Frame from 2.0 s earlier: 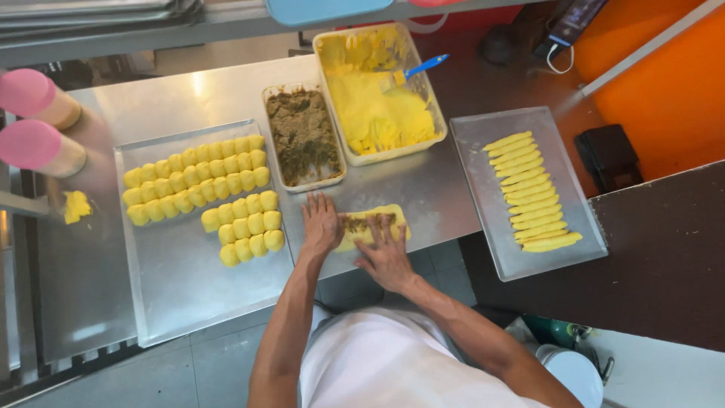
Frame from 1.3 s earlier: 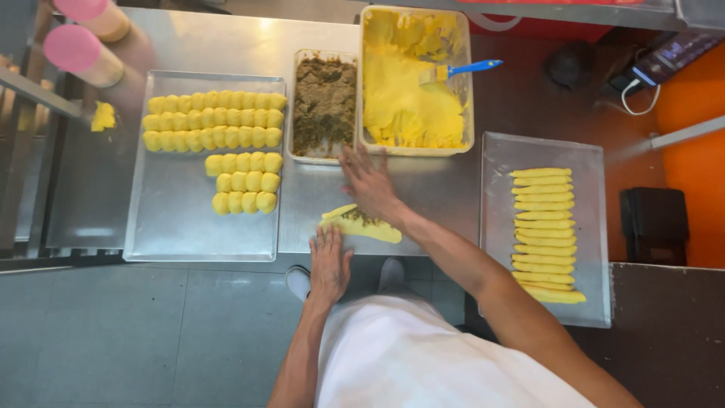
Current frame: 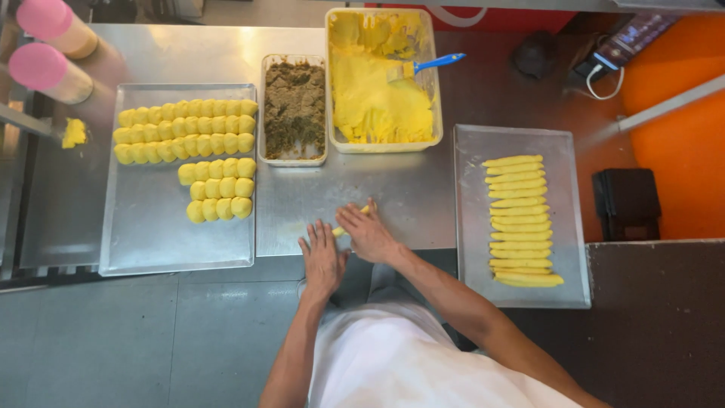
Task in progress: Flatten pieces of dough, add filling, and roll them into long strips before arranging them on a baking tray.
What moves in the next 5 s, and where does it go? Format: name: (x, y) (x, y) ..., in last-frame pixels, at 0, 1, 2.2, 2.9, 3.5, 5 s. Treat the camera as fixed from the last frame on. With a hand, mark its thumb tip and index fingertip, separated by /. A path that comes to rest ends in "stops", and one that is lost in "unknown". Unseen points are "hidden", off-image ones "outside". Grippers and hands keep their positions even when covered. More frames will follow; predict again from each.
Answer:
yellow dough piece: (352, 220) (359, 240) (528, 265) stops
yellow dough piece: (196, 211) (196, 211) (196, 211) (184, 199) (346, 261) (364, 218)
left hand: (348, 254)/(328, 225) (346, 256)/(343, 240) (317, 219)/(314, 209) (187, 198)/(183, 195) (352, 259)/(353, 250) (361, 216)/(364, 210)
right hand: (354, 240)/(336, 218) (380, 241)/(369, 231) (406, 160)/(402, 131) (387, 160)/(391, 150) (399, 155)/(400, 133) (356, 245)/(361, 222)

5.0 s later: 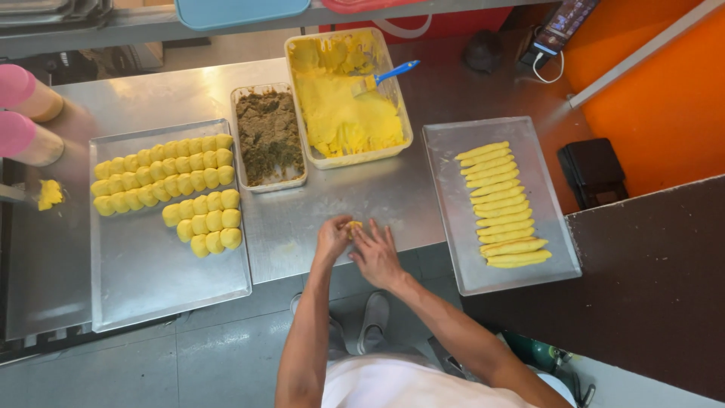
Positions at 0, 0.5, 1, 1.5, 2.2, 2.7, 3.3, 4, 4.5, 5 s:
yellow dough piece: (353, 228) (355, 233) (355, 233) (339, 234) (343, 238) (332, 239) (337, 238) (345, 237) (342, 240) (332, 232)
left hand: (351, 227)/(352, 220) (342, 227)/(345, 219) (349, 234)/(346, 224) (312, 245)/(307, 235) (315, 245)/(308, 238) (237, 287)/(231, 272) (257, 281)/(255, 273) (346, 235)/(343, 219) (329, 221)/(317, 217) (302, 198)/(281, 190)
right hand: (351, 254)/(351, 231) (363, 257)/(363, 236) (360, 261)/(364, 233) (307, 270)/(310, 243) (323, 264)/(339, 239) (305, 268)/(311, 247) (355, 267)/(363, 235) (373, 250)/(374, 226) (328, 220)/(343, 208) (310, 193)/(314, 181)

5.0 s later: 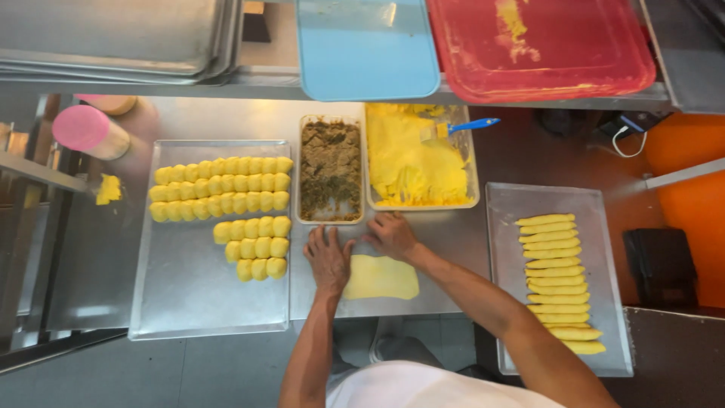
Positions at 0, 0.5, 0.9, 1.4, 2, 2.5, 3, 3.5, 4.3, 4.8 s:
left hand: (354, 242)/(335, 230) (344, 242)/(328, 229) (347, 241)/(330, 227) (347, 242)/(332, 230) (338, 239)/(331, 229) (316, 242)/(320, 233) (278, 296)/(283, 283) (313, 297)/(322, 284) (287, 289)/(295, 284) (291, 270)/(298, 266)
right hand: (364, 238)/(370, 228) (304, 226)/(303, 211) (312, 220)/(303, 203) (311, 211)/(318, 213) (341, 205)/(328, 191) (372, 283)/(358, 259) (365, 296)/(353, 271) (412, 300)/(389, 284) (371, 299)/(376, 276) (375, 303)/(387, 280)

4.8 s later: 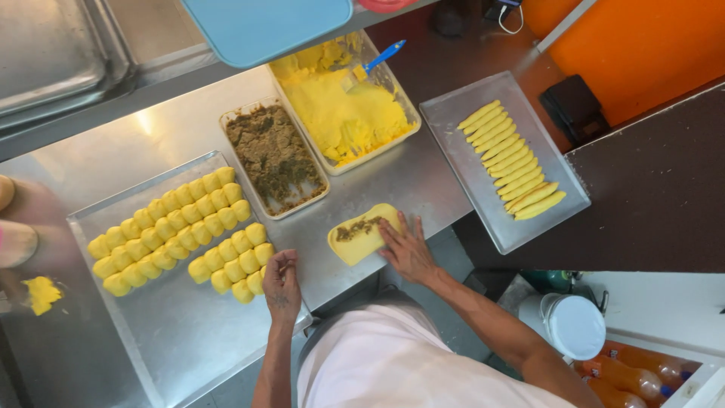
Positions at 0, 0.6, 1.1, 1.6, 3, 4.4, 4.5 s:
left hand: (289, 263)/(294, 256) (307, 267)/(309, 258) (300, 225)/(295, 215) (319, 263)/(307, 249) (270, 301)/(266, 284) (340, 254)/(334, 245) (334, 252)/(326, 244)
right hand: (379, 252)/(379, 228) (390, 238)/(378, 217) (314, 193)/(320, 192) (388, 243)/(380, 215) (331, 263)/(344, 237) (410, 248)/(398, 220) (410, 247)/(398, 221)

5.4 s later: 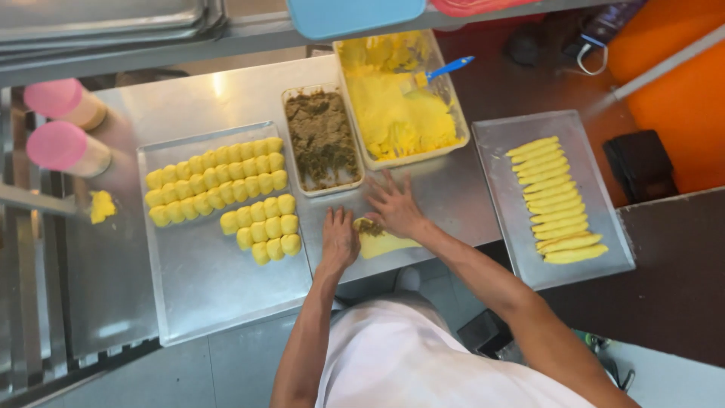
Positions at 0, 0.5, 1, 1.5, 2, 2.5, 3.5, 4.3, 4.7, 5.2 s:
yellow dough piece: (382, 236) (385, 234) (389, 234) (388, 233) (394, 229) (403, 230) (409, 238) (428, 250) (440, 256) (581, 225)
left hand: (356, 230)/(350, 213) (318, 259)/(318, 240) (332, 273)/(334, 256) (347, 241)/(351, 225) (381, 229)/(357, 212) (390, 232)/(364, 221) (411, 256)/(384, 237) (427, 276)/(419, 257) (427, 269)/(426, 258) (564, 232)/(560, 218)
right hand: (365, 216)/(368, 197) (369, 232)/(374, 211) (367, 255)/(383, 230) (374, 250)/(390, 222) (392, 256)/(395, 241) (438, 225)/(434, 214) (421, 238)/(410, 225) (442, 243)/(428, 231) (447, 246)/(444, 246) (588, 228)/(589, 215)

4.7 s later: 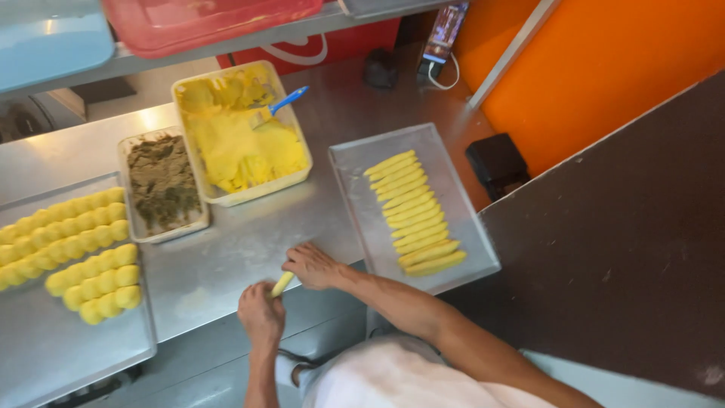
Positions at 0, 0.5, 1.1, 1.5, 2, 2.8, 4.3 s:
yellow dough piece: (282, 282) (426, 233) (420, 239) stops
yellow dough piece: (58, 283) (58, 283) (58, 283) (58, 283) (51, 266) (270, 254) (277, 258)
left hand: (275, 297)/(272, 286) (411, 241)/(407, 228) (229, 273)/(221, 263) (32, 320)/(35, 317) (58, 263)/(45, 264) (270, 251)/(269, 244) (268, 257)/(273, 249)
right hand: (292, 271)/(289, 271) (441, 234)/(440, 221) (279, 199)/(264, 172) (259, 181)/(257, 178) (291, 185)/(286, 188) (318, 232)/(305, 240) (263, 290)/(266, 265)

